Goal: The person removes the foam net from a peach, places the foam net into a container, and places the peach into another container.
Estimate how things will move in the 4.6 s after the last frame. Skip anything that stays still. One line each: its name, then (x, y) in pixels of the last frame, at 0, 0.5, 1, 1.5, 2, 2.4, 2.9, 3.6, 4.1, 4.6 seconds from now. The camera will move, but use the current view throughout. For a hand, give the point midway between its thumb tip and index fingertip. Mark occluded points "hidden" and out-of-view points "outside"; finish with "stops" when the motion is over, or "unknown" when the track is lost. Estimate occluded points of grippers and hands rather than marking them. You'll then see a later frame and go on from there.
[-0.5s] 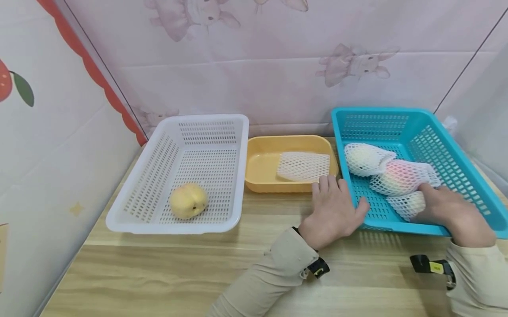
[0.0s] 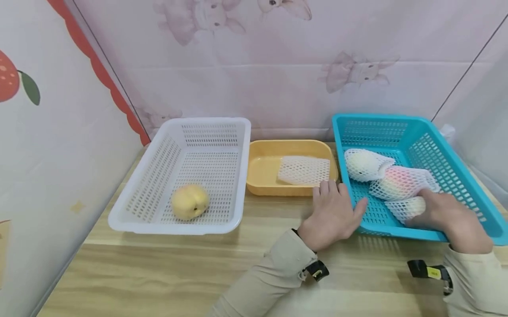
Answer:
pink and cream peach: (417, 208) (419, 203) (431, 197) (442, 188) (419, 184) (420, 181) (386, 185) (371, 190) (359, 192) (340, 201)
white foam net sleeve: (407, 209) (411, 203) (422, 196) (433, 185) (411, 181) (410, 178) (376, 182) (361, 186) (351, 188) (330, 198)
left hand: (349, 198) (343, 190) (348, 197) (347, 198) (328, 189) (308, 188) (296, 193) (282, 195) (278, 198) (277, 204)
right hand: (411, 209) (417, 203) (425, 196) (432, 184) (406, 182) (405, 178) (373, 184) (358, 188) (349, 191) (329, 200)

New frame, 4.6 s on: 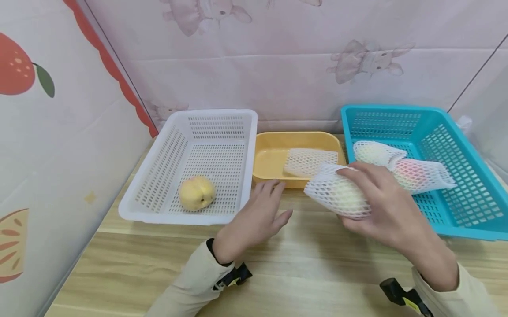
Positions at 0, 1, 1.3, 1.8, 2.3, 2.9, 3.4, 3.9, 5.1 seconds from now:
pink and cream peach: (348, 195) (309, 218) (304, 216) (303, 216) (310, 212) (314, 214) (301, 220) (301, 212) (300, 160)
white foam net sleeve: (338, 191) (301, 218) (301, 217) (298, 217) (306, 211) (312, 214) (301, 218) (303, 212) (306, 160)
left hand: (284, 197) (265, 211) (266, 210) (266, 213) (281, 212) (290, 216) (292, 224) (285, 211) (284, 161)
right hand: (337, 194) (300, 221) (298, 217) (297, 217) (304, 213) (309, 212) (309, 211) (312, 199) (322, 150)

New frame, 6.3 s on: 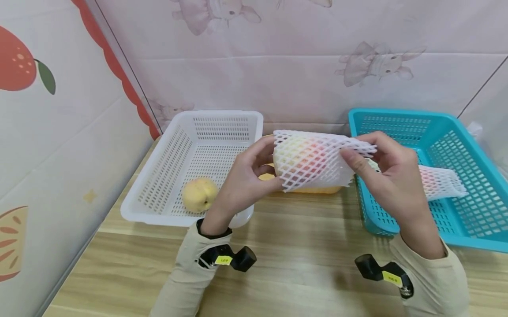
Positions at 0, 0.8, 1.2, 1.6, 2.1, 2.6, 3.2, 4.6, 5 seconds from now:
pink and cream peach: (300, 161) (294, 158) (291, 158) (288, 157) (284, 155) (280, 154) (273, 152) (251, 142) (256, 145)
left hand: (284, 159) (280, 156) (279, 155) (277, 155) (275, 153) (273, 152) (267, 149) (242, 138) (246, 140)

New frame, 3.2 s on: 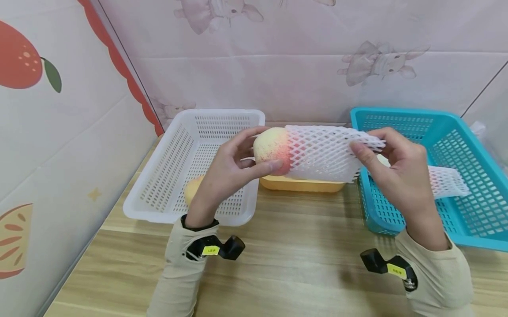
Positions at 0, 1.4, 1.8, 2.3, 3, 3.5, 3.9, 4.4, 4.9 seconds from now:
pink and cream peach: (275, 151) (254, 141) (259, 143) (257, 142) (260, 144) (262, 145) (244, 144) (232, 153) (225, 156)
white foam net sleeve: (328, 153) (320, 157) (318, 158) (311, 162) (303, 162) (315, 160) stops
left hand: (270, 147) (244, 136) (248, 138) (247, 138) (250, 140) (252, 141) (237, 140) (225, 148) (217, 151)
right hand: (351, 143) (342, 146) (335, 146) (326, 152) (309, 161) (306, 163) (287, 160) (258, 175) (255, 182)

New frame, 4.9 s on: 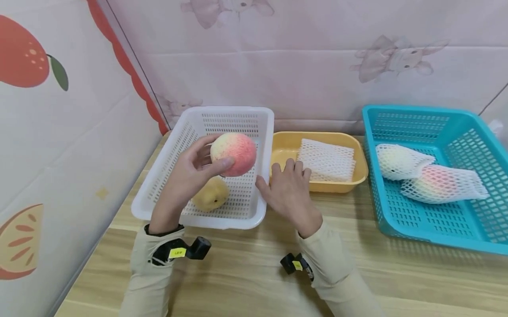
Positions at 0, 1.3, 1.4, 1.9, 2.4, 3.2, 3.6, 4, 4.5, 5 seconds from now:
pink and cream peach: (233, 154) (226, 151) (222, 151) (216, 153) (232, 165) (239, 178) (243, 183) (244, 188) (237, 203) (237, 204)
left hand: (225, 149) (218, 146) (216, 146) (212, 149) (227, 162) (238, 176) (244, 183) (245, 190) (242, 200) (240, 198)

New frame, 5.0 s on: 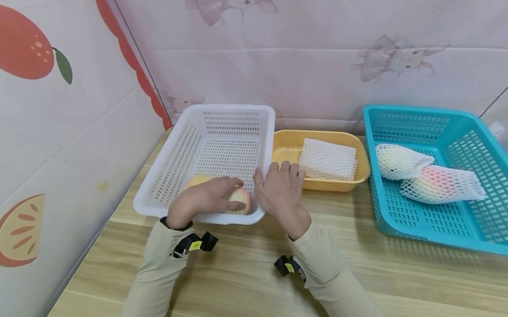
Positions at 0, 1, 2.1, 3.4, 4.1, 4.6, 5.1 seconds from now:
peach wrapped in white foam net: (438, 184) (438, 184) (438, 184) (431, 184) (432, 191) (435, 196) (435, 196)
left hand: (241, 195) (247, 188) (265, 171) (381, 209) stops
right hand: (263, 175) (268, 172) (307, 156) (432, 183) (428, 189) (429, 196) (430, 194)

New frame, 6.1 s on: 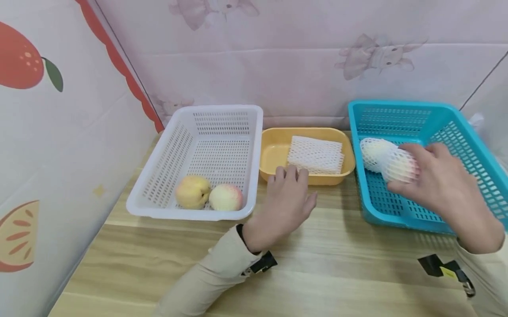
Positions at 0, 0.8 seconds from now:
peach wrapped in white foam net: (402, 167) (369, 169)
left hand: (305, 188) (281, 187)
right hand: (389, 166) (359, 168)

